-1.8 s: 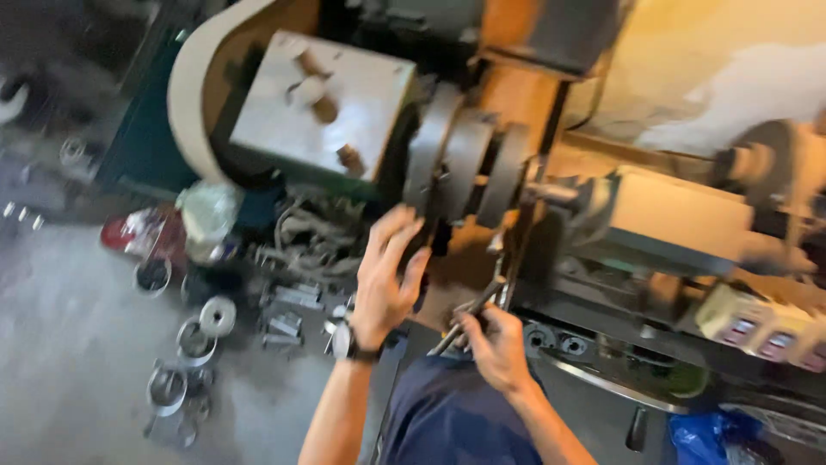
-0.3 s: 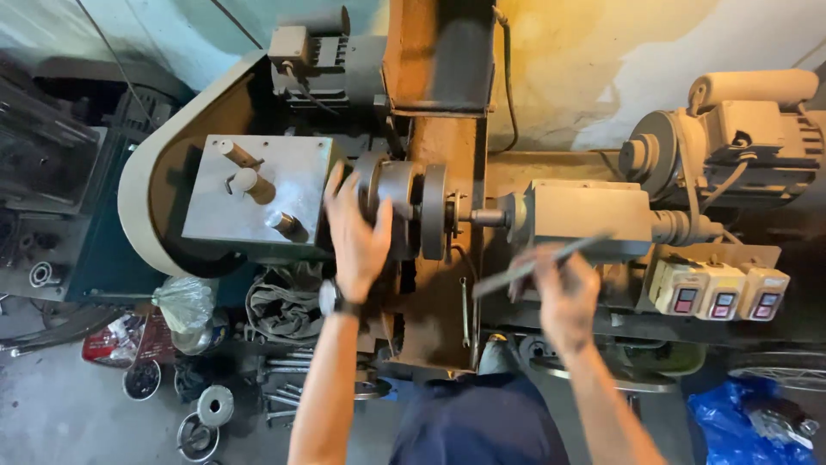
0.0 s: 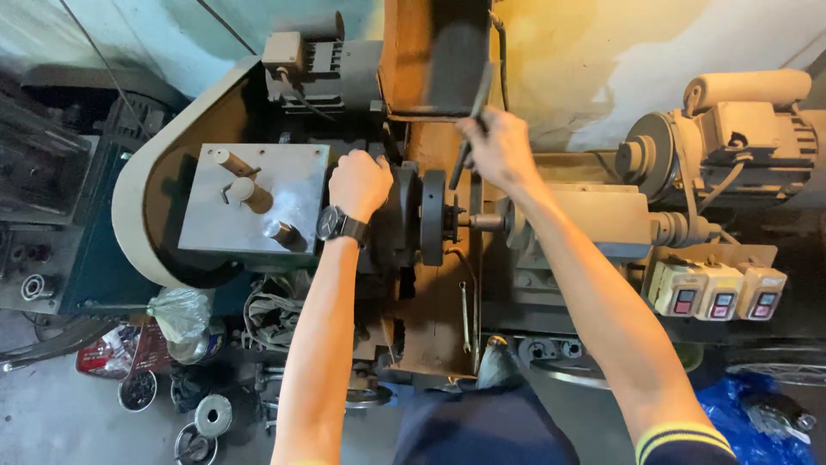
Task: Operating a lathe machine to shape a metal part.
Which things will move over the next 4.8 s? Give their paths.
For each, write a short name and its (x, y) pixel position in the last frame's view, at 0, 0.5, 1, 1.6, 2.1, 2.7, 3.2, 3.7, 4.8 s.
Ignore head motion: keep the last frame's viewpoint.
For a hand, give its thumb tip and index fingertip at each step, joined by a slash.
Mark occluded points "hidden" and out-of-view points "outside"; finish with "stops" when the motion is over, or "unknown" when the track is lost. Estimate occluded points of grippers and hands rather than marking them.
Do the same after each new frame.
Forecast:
metal rod: (472, 124) (454, 144) (493, 268) (469, 331) (475, 339) (469, 348) (460, 349) (466, 344) (464, 135)
round lathe chuck: (403, 216) (402, 216) (395, 209) (393, 211) (427, 201) (427, 201) (393, 227) (393, 216) (402, 221)
left hand: (383, 157)/(363, 166) (389, 160)/(361, 172) (372, 227)/(344, 205) (374, 179)/(345, 166) (318, 384)/(304, 375) (342, 375)/(329, 388) (374, 210)/(348, 192) (372, 244)/(345, 225) (384, 165)/(362, 173)
right hand: (468, 116)/(475, 129) (443, 145)/(451, 157) (489, 267)/(484, 268) (461, 332)/(456, 335) (465, 341)/(462, 342) (462, 351)/(456, 350) (453, 350)/(449, 349) (457, 346)/(455, 347) (459, 125)/(462, 138)

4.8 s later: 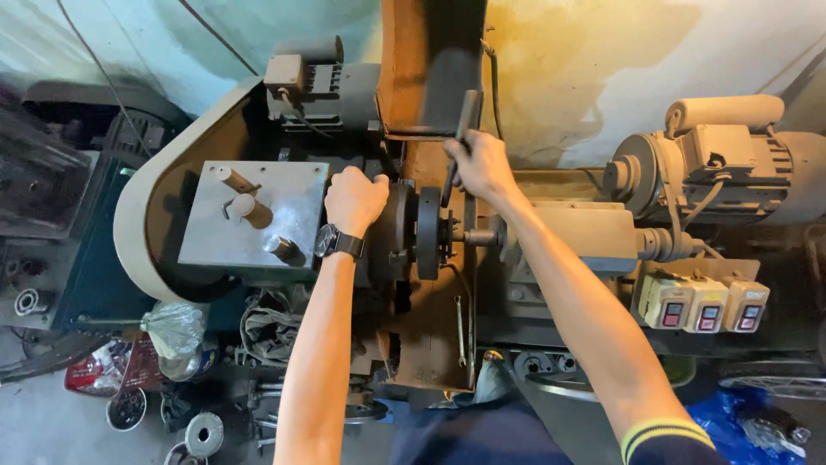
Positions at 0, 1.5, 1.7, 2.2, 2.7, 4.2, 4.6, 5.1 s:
metal rod: (458, 146) (458, 347) (462, 350) (473, 349) (460, 348) stops
round lathe chuck: (399, 230) (394, 226) (394, 221) (401, 223) (422, 209) (382, 232) (386, 236) (382, 225)
metal handwheel: (351, 412) (351, 412) (351, 412) (346, 408) (343, 405) (331, 409) stops
left hand: (381, 176)/(359, 184) (379, 187)/(358, 195) (375, 260)/(345, 248) (389, 186)/(355, 174) (333, 389)/(310, 388) (359, 261)/(329, 238) (372, 211)/(349, 190) (368, 294)/(339, 280)
right hand: (453, 136)/(456, 149) (451, 347)/(449, 350) (456, 350)/(453, 353) (465, 352)/(461, 353) (452, 352)/(447, 355) stops

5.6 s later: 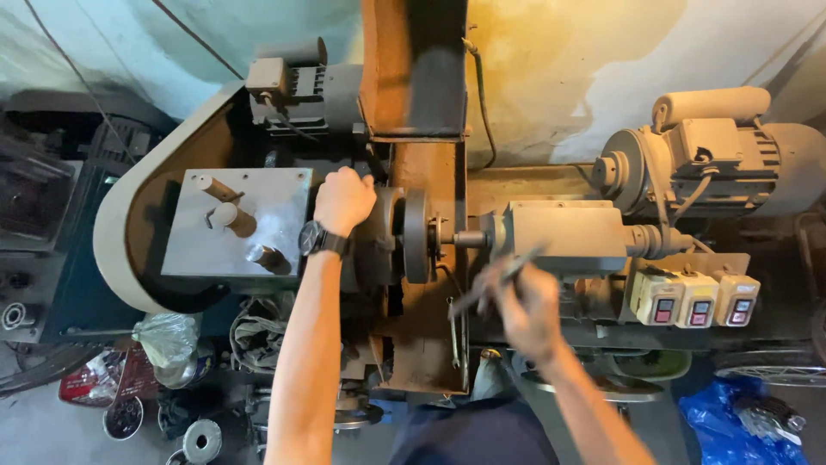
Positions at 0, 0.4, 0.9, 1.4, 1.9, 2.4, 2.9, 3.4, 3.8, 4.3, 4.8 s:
metal rod: (497, 280) (440, 151) (473, 132) (458, 323) (452, 342) (448, 347) (441, 355) (462, 343) (466, 344) (457, 348) (500, 162)
round lathe chuck: (385, 234) (393, 224) (391, 227) (387, 224) (385, 221) (405, 216) (405, 216) (397, 225) (395, 217) (394, 222) (403, 232)
metal handwheel: (346, 418) (346, 418) (346, 418) (346, 418) (343, 412) (341, 407) (360, 394) hidden hidden hidden (358, 409)
left hand: (368, 175)/(352, 182) (378, 170)/(355, 184) (375, 174)/(353, 187) (373, 290)/(342, 272) (366, 197)/(347, 190) (321, 387)/(299, 397) (343, 381)/(328, 392) (387, 200)/(359, 179) (367, 193)/(347, 182) (373, 217)/(356, 195) (384, 179)/(363, 183)
right hand: (490, 275)/(484, 283) (429, 154)/(439, 171) (463, 127)/(466, 136) (452, 323)/(449, 325) (447, 347)/(443, 348) (441, 348)/(438, 351) (433, 363)/(432, 361) (455, 346)/(452, 346) (459, 346)/(455, 345) (452, 352)/(449, 353) (489, 158)/(490, 168)

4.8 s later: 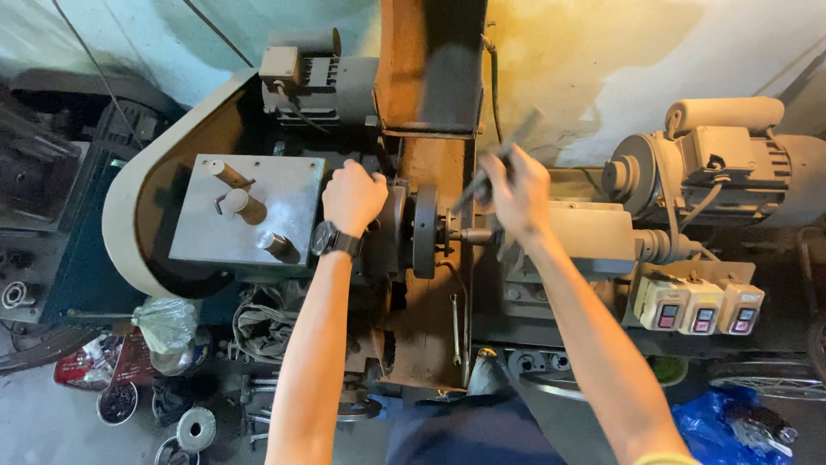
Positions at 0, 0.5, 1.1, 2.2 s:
metal rod: (496, 161) (447, 149) (514, 202) (448, 360)
left hand: (376, 174)/(354, 177) (376, 172)/(354, 166) (367, 170)/(348, 178) (364, 320)/(351, 307)
right hand: (485, 157)/(485, 167) (435, 153)/(444, 168) (504, 198)/(497, 207) (441, 367)/(436, 364)

